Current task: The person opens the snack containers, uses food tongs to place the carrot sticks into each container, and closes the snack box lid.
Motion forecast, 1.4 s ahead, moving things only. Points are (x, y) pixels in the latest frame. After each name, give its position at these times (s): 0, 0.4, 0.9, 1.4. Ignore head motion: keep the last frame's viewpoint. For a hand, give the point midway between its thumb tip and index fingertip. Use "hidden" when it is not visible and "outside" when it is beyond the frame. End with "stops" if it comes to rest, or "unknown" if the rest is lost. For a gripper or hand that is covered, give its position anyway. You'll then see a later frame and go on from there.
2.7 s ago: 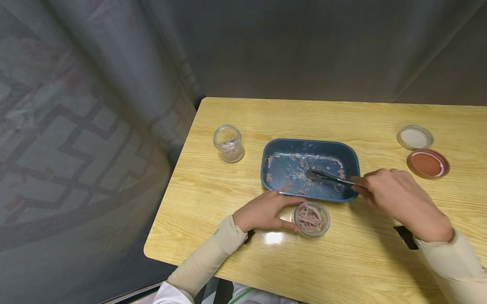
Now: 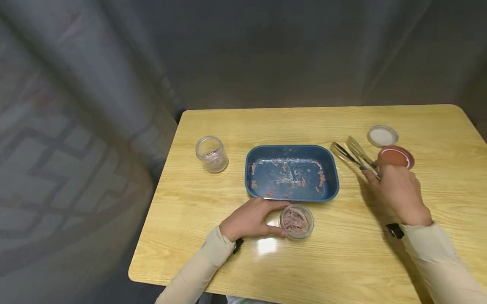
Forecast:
metal food tongs: (361, 161) (352, 163) (354, 172) (354, 172)
right hand: (378, 172) (363, 173) (403, 146) (390, 145)

